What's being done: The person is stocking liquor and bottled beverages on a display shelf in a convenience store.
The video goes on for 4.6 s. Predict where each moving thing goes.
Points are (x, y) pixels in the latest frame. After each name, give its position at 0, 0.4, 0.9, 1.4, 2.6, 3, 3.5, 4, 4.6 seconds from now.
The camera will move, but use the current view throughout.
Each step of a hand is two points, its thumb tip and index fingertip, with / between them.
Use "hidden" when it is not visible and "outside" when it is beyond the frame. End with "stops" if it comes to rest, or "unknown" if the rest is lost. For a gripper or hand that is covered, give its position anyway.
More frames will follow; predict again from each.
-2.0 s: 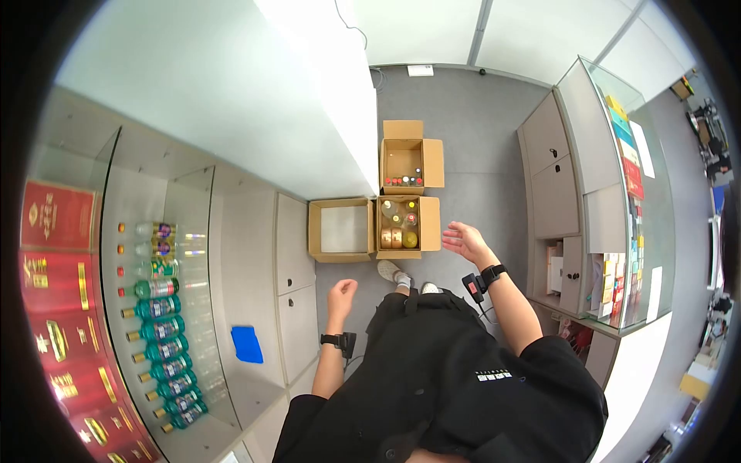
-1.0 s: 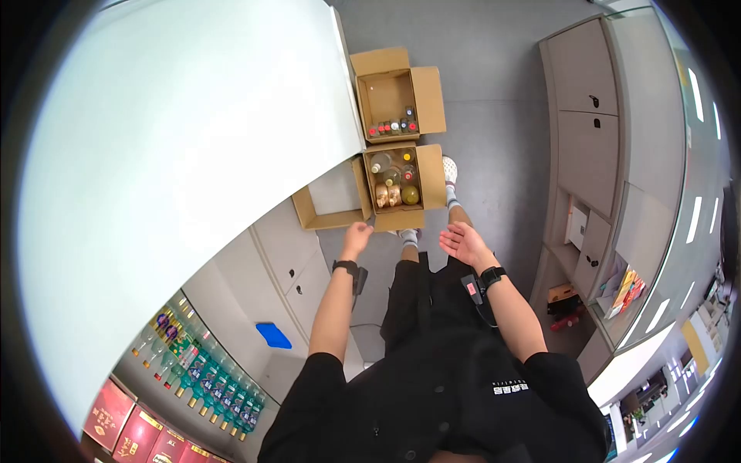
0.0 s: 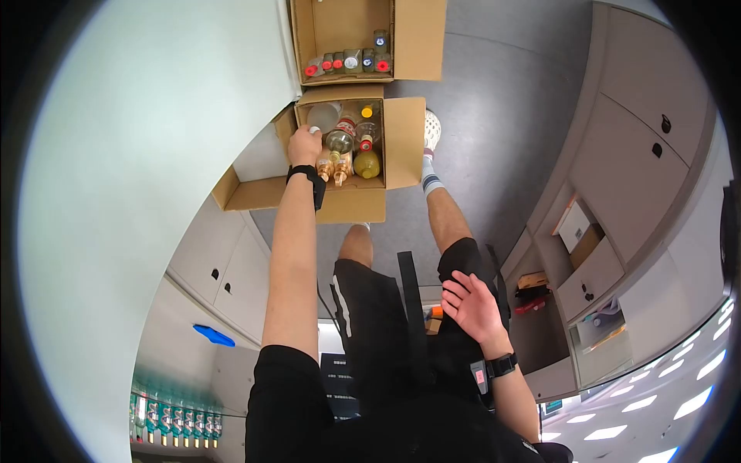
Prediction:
frosted white bottle with yellow label: (323, 118) (313, 132) (271, 256) (271, 372) (273, 456) (241, 453) (212, 444) (178, 434) (114, 418)
left hand: (319, 130)/(309, 130) (302, 158)/(295, 156) (253, 304)/(244, 288) (263, 407)/(257, 396) outside outside (228, 454)/(224, 444) (203, 453)/(192, 440) (195, 442)/(185, 428)
right hand: (474, 276)/(454, 275) (468, 302)/(448, 295) (448, 406)/(427, 390) outside outside outside outside outside/(165, 459) (117, 446)/(110, 440)

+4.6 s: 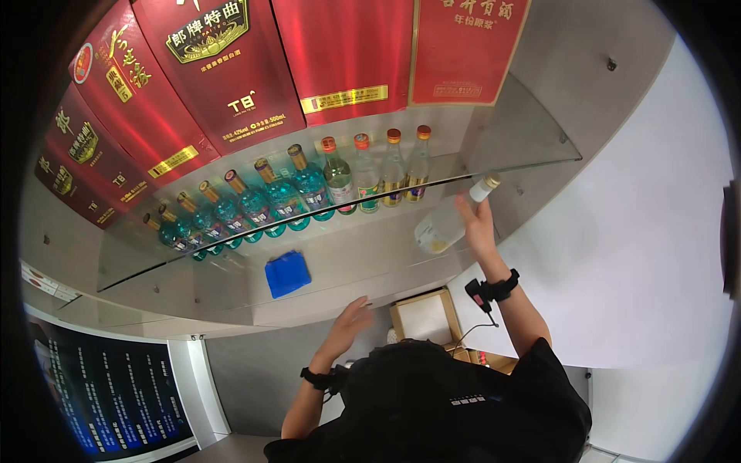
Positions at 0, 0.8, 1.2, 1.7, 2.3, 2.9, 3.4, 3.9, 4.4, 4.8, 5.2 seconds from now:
frosted white bottle with yellow label: (449, 221) (467, 173) stops
left hand: (368, 318)/(366, 300) (346, 331)/(346, 320) (348, 330)/(348, 321) (344, 331)/(344, 321) (327, 345)/(329, 336) (283, 380)/(287, 373) (340, 398)/(344, 390) (396, 442)/(398, 435) (429, 433)/(427, 427) (453, 414)/(449, 408) (451, 403)/(444, 398)
right hand: (459, 198)/(463, 193) (470, 147)/(478, 143) (471, 146)/(480, 141) (472, 147)/(481, 141) (470, 163)/(492, 153) (425, 330)/(441, 327) (459, 414)/(456, 411) outside outside (480, 454)/(471, 447) (472, 445)/(462, 441)

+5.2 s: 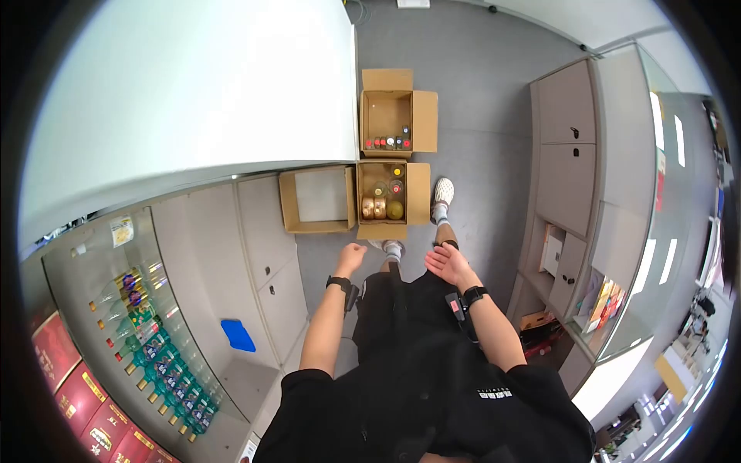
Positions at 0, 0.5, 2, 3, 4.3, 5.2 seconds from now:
clear bottle with gold cap and red label: (380, 190) (380, 190) (337, 262) (333, 368) (257, 407) (179, 347)
left hand: (367, 246)/(361, 249) (381, 205)/(372, 205) (335, 272)/(331, 271) (326, 385)/(316, 377) (277, 422)/(264, 406) (194, 369)/(193, 356)
right hand: (444, 243)/(434, 248) (470, 236)/(460, 242) (439, 238)/(427, 237) (351, 344)/(339, 326) (233, 422)/(231, 415) (152, 352)/(156, 350)

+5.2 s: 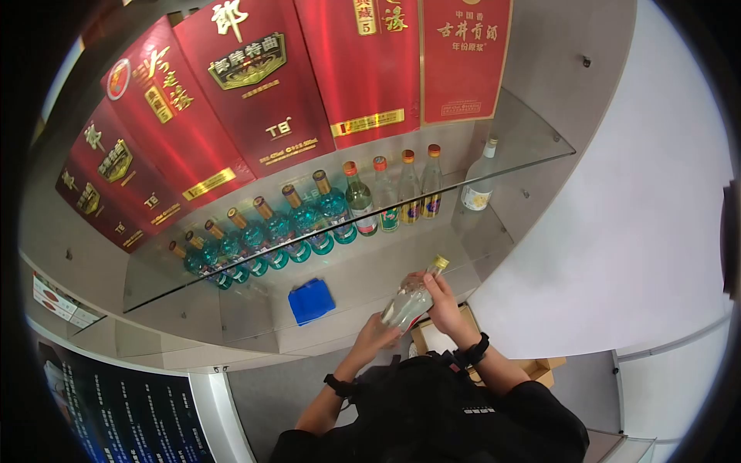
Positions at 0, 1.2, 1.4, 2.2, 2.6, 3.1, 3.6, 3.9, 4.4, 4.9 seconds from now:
clear bottle with gold cap and red label: (411, 301) (462, 195) (461, 194) (456, 187) stops
left hand: (396, 329)/(391, 313) (370, 302)/(354, 292) (371, 302)/(354, 292) (371, 302)/(354, 292) (360, 305)/(355, 301) (323, 335)/(327, 334) (313, 383)/(317, 382) (333, 393)/(335, 392) (418, 426)/(418, 423) (463, 436)/(461, 434)
right hand: (427, 276)/(415, 274) (459, 185)/(466, 180) (458, 182)/(465, 178) (450, 171)/(458, 167) (452, 173)/(462, 166) (458, 246)/(466, 239) (447, 369)/(454, 365) (469, 402)/(473, 399) (507, 455)/(508, 452) outside

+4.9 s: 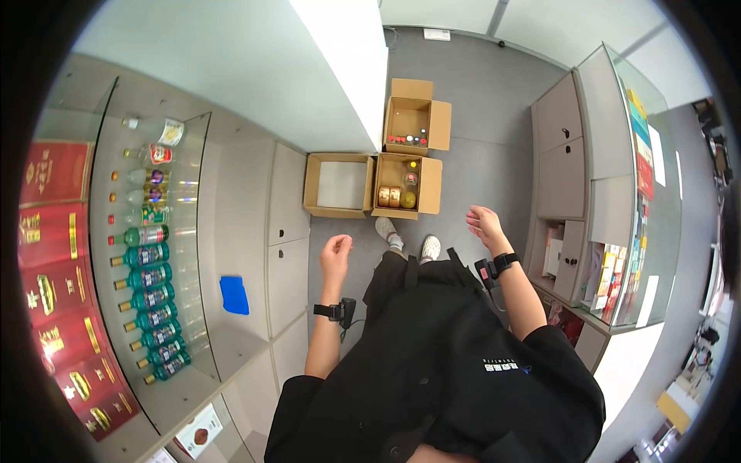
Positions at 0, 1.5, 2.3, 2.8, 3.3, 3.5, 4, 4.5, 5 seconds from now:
round golden liquor bottle: (395, 197) (395, 197) (394, 192) (398, 184) (401, 176) (397, 180) (378, 160) (337, 156) (328, 211)
left hand: (347, 238)/(349, 238) (394, 199)/(386, 195) (397, 195)/(392, 193) (399, 189)/(395, 187) (397, 184)/(398, 177) (393, 183)/(396, 176) (342, 143)/(349, 137) (296, 151)/(338, 148) (292, 225)/(325, 206)
right hand: (473, 207)/(470, 208) (457, 227)/(449, 230) unknown

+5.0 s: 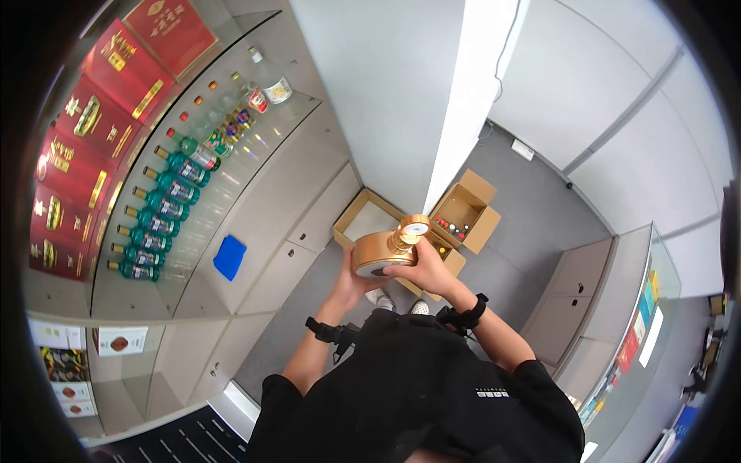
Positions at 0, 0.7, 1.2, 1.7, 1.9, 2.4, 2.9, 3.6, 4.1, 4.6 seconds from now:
round golden liquor bottle: (381, 253) (248, 306) (196, 332) (167, 304) (160, 294) (139, 287) stops
left hand: (346, 246)/(377, 246) (231, 308)/(263, 302) (192, 341)/(214, 328) (166, 317)/(186, 304) (157, 308)/(176, 295) (164, 298)/(170, 293) (169, 298)/(165, 295) (170, 296)/(163, 292) stops
right hand: (388, 271)/(396, 233) (251, 316)/(247, 284) (198, 338)/(195, 317) (169, 308)/(166, 291) (163, 296)/(159, 281) (147, 289)/(141, 273) stops

